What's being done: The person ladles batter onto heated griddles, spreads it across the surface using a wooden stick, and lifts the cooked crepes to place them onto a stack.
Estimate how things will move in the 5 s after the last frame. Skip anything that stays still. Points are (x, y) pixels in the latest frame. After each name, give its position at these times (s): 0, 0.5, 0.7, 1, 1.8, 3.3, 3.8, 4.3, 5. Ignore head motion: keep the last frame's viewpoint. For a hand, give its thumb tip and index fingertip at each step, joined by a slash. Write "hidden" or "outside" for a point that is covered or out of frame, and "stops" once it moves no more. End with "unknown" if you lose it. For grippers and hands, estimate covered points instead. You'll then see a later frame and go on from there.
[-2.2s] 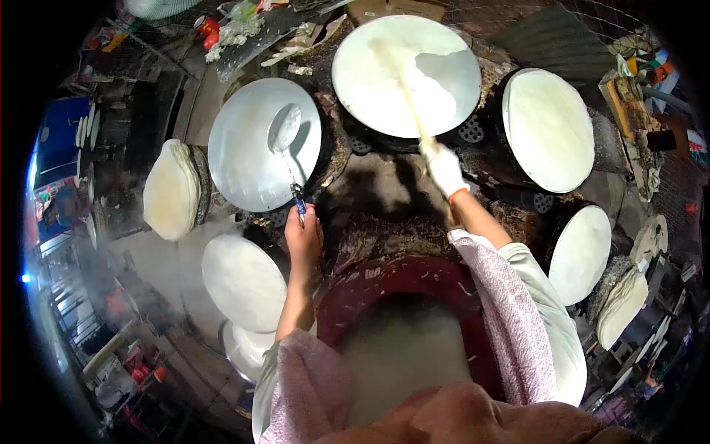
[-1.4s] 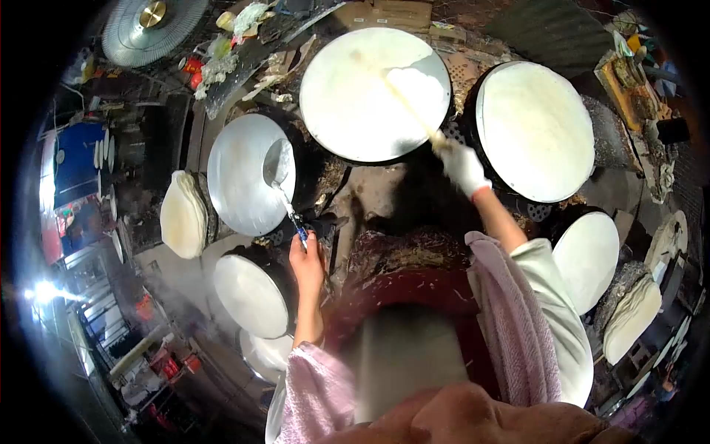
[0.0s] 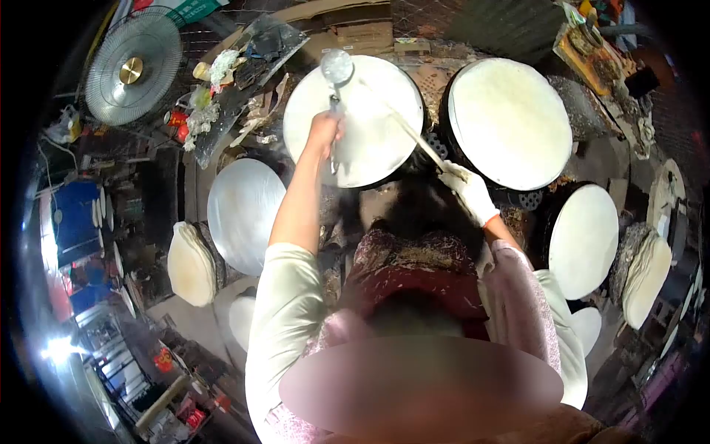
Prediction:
metal ladle with blue handle: (335, 102) (344, 151) (322, 149) (245, 192) (220, 228) (250, 316) (259, 320) (252, 310) (290, 281)
long wooden stick: (416, 137) (376, 182) (387, 157) (396, 128) (247, 203) (236, 214) (224, 203) (239, 225) (272, 220)
left hand: (343, 115)/(341, 122) (358, 156)/(360, 160) (316, 161)/(317, 161) (246, 213)/(257, 212) (234, 233)/(235, 240) (270, 319)/(275, 320) (276, 323)/(280, 325) (266, 314)/(267, 316) (309, 305)/(306, 308)
right hand: (445, 176)/(442, 165) (383, 198)/(382, 190) (405, 180)/(404, 174) (421, 170)/(420, 160) (278, 223)/(284, 206) (252, 206)/(252, 202) (241, 189)/(240, 188) (251, 192)/(251, 193) (291, 190)/(284, 189)

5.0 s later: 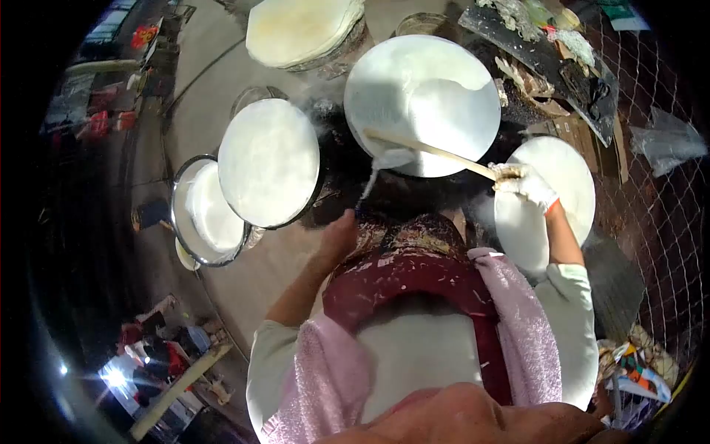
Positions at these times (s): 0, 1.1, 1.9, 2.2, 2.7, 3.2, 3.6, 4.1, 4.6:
metal ladle with blue handle: (369, 186) (265, 199) (313, 208) (329, 207) (310, 222) (332, 181) (338, 189) (389, 102) (385, 151)
long wooden stick: (449, 157) (427, 144) (468, 137) (463, 151) (465, 75) (498, 148) (482, 145) (455, 157) (435, 183)
left hand: (355, 222)/(348, 221) (276, 233)/(278, 233) (326, 246)/(324, 243) (340, 241)/(340, 242) (328, 254)/(328, 251) (344, 223)/(345, 231) (352, 223)/(353, 228) (393, 125)/(389, 135) (396, 161)/(396, 168)
right hand: (498, 187)/(494, 174) (425, 184)/(432, 191) (480, 176)/(486, 179) (475, 195)/(487, 184) (476, 105)/(485, 89) (494, 193)/(492, 188) (488, 187)/(487, 181) (474, 206)/(478, 192) (430, 210)/(433, 201)

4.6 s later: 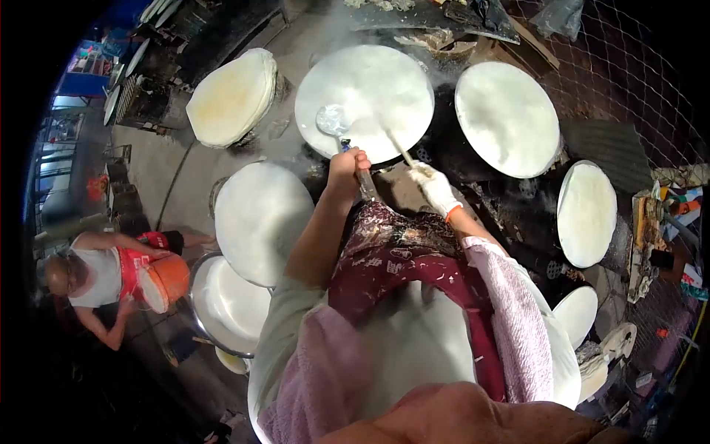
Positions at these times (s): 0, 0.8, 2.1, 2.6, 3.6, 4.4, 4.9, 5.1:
metal ladle with blue handle: (344, 144) (406, 163) (580, 210) (567, 282) (270, 374) (260, 280) (266, 322) (224, 356)
long wooden stick: (402, 152) (529, 209) (634, 362) (618, 387) (545, 302) (317, 294) (315, 358) (306, 356)
thin round crepe: (587, 213) (587, 213) (600, 327) (594, 409) hidden hidden hidden hidden
left hand: (357, 147)/(360, 152) (385, 174)/(401, 182) (570, 208)/(573, 220) (554, 286)/(557, 295) (278, 379)/(287, 382) (266, 293)/(272, 298) (267, 325)/(268, 327) (228, 359)/(229, 365)
right hand: (411, 175)/(410, 168) (514, 244)/(516, 236) (622, 360)/(629, 363) (604, 409)/(612, 403) (523, 340)/(536, 333) (351, 333)/(352, 317) (335, 363)/(337, 354) (332, 365)/(328, 352)

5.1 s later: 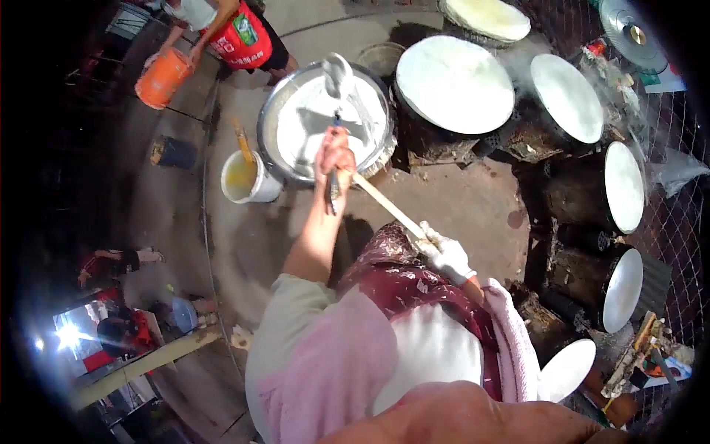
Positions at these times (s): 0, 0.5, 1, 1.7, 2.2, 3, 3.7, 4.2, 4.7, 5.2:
metal ladle with blue handle: (337, 117) (312, 122) (353, 133) (362, 166) (237, 82) (506, 208) (644, 321) (651, 289) (653, 254) (648, 242)
long wooden stick: (399, 216) (450, 189) (437, 182) (401, 200) (474, 189) (546, 288) (619, 351) (624, 319) (632, 315) (627, 324)
left hand: (328, 128)/(333, 130) (315, 123)/(325, 135) (348, 146)/(341, 150) (358, 174)/(362, 173) (230, 95)/(245, 95) (487, 205)/(482, 221) (642, 320)/(637, 323) (643, 290)/(644, 285) (647, 255)/(645, 252) (641, 248)/(639, 244)
right hand: (428, 245)/(429, 230) (461, 235)/(469, 223) (451, 226)/(460, 215) (427, 242)/(430, 233) (473, 234)/(483, 215) (505, 326)/(517, 325) (600, 356)/(598, 360) (616, 319)/(609, 322) (619, 325)/(617, 326) (617, 331)/(614, 330)

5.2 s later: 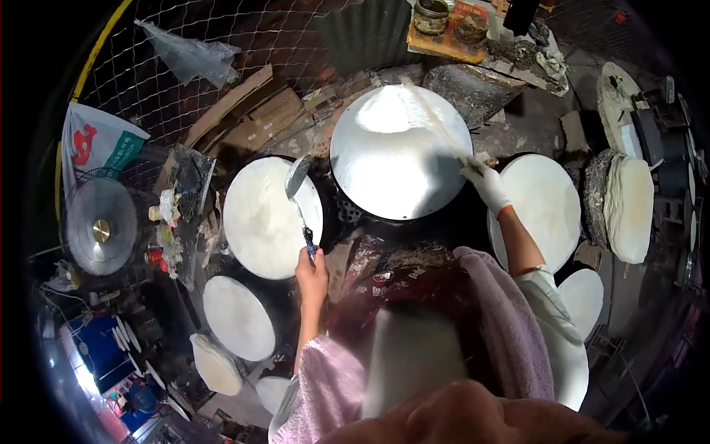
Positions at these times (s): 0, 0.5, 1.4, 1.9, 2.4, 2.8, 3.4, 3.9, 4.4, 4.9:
metal ladle with blue handle: (304, 222) (312, 224) (313, 242) (315, 189) (360, 227) (294, 227) (278, 254) (305, 265) (321, 259) (316, 263)
long wooden stick: (446, 133) (410, 140) (405, 156) (413, 156) (424, 188) (346, 199) (385, 197) (432, 183) (454, 163) (443, 125)
left hand: (319, 250)/(317, 252) (330, 251)/(327, 253) (328, 260)/(324, 263) (323, 212)/(318, 217) (354, 266)/(349, 261) (304, 259)/(302, 256) (292, 279)/(294, 281) (327, 288)/(328, 291) (342, 283)/(344, 286) (339, 288)/(340, 290)
right hand: (460, 171)/(460, 163) (446, 166)/(443, 162) (455, 162)/(447, 157) (463, 158)/(457, 153) (479, 202)/(470, 189) (353, 225)/(355, 222) (395, 235)/(403, 236) (451, 222)/(457, 223) (467, 200)/(471, 202) (464, 149)/(476, 133)

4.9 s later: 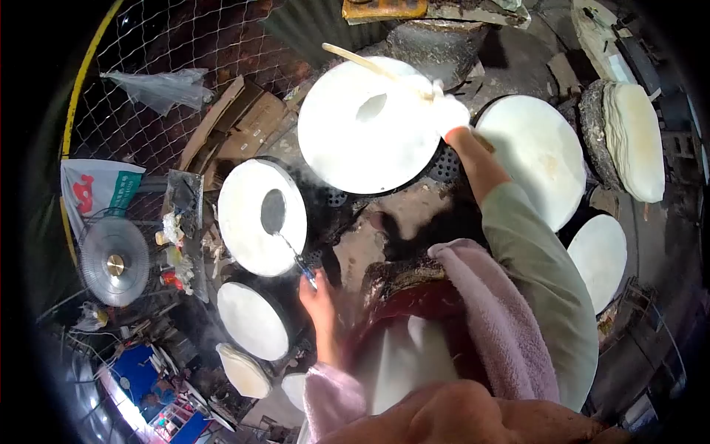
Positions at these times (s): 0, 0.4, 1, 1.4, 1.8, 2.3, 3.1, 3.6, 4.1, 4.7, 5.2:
metal ladle with blue handle: (291, 250) (301, 241) (316, 201) (345, 123) (333, 171) (286, 190) (439, 231) (434, 194) (490, 187) (573, 208) (578, 183)
long wooden stick: (402, 85) (438, 119) (413, 138) (425, 158) (384, 197) (379, 219) (593, 168) (652, 197) hidden (627, 149) (620, 183)
thin round crepe: (532, 161) (532, 161) (532, 161) (532, 161) (532, 161) (532, 161) (524, 164) (578, 169) (664, 161) (645, 149) (645, 149)
left hand: (318, 271)/(321, 274) (327, 263)/(329, 266) (333, 221)/(335, 226) (350, 141)/(349, 148) (343, 179)/(343, 181) (277, 210)/(291, 215) (411, 256)/(436, 258) (412, 217)/(431, 223) (476, 209)/(487, 214) (564, 234)/(566, 241) (576, 203)/(568, 205)
right hand: (430, 105)/(440, 85) (451, 171)/(452, 160) (444, 174)/(441, 164) (429, 215)/(434, 204) (388, 215)/(390, 206) (401, 248)/(405, 235) (571, 204)/(581, 201) (632, 199)/(636, 188) unknown

